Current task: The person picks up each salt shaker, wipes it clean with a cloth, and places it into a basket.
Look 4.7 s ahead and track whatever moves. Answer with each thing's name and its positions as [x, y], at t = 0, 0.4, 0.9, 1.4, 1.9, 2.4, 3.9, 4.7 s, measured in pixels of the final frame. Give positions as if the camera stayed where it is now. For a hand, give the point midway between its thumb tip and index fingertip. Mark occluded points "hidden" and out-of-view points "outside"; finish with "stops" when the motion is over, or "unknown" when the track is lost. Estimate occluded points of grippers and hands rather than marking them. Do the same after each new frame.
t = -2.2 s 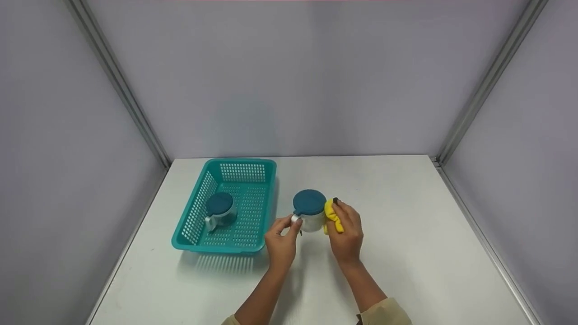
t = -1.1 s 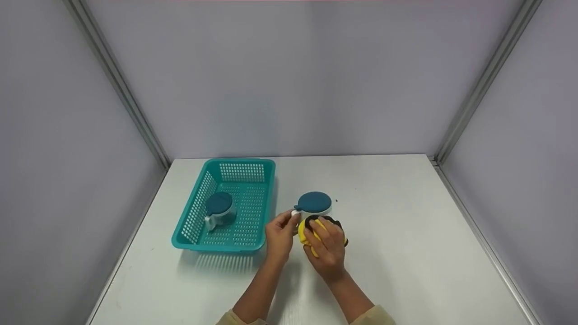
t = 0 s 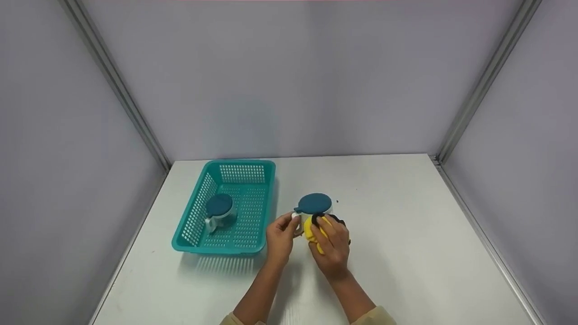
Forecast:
yellow and black cloth: [317, 231] [320, 230] [327, 226] [327, 228] [314, 236] [316, 238] [319, 235] [333, 233]
right hand: [311, 230] [315, 229] [324, 225] [324, 226] [308, 236] [311, 238] [314, 236] [339, 223]

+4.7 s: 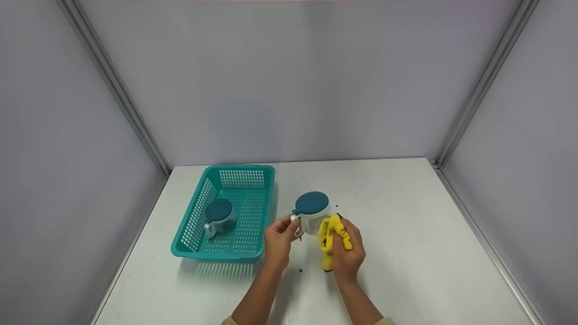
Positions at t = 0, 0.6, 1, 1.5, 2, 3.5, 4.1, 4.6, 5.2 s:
clear salt shaker with blue lid: [312, 213] [320, 219] [324, 222] [324, 221] [327, 222] [308, 211] [311, 212] [305, 211] [295, 210]
yellow and black cloth: [332, 237] [343, 236] [339, 243] [335, 245] [318, 256] [311, 236] [316, 232] [311, 240] [321, 238]
left hand: [297, 219] [302, 222] [305, 223] [305, 222] [309, 221] [295, 217] [297, 220] [292, 216] [280, 214]
right hand: [338, 227] [356, 219] [345, 223] [340, 224] [323, 231] [309, 235] [310, 232] [303, 240] [315, 237]

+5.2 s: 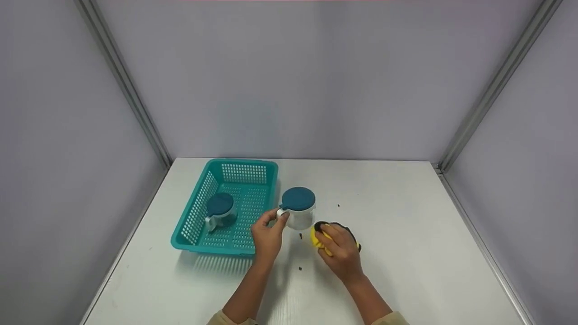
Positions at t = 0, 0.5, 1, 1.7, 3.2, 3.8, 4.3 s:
clear salt shaker with blue lid: [298, 209] [286, 207] [272, 204] [244, 212] [247, 221] [244, 224] [244, 225]
yellow and black cloth: [323, 237] [343, 234] [346, 243] stops
left hand: [283, 212] [270, 211] [256, 210] [230, 212] [233, 221] [228, 235] [230, 235]
right hand: [317, 237] [339, 232] [346, 236] [345, 236] [344, 237] [343, 238] [337, 237]

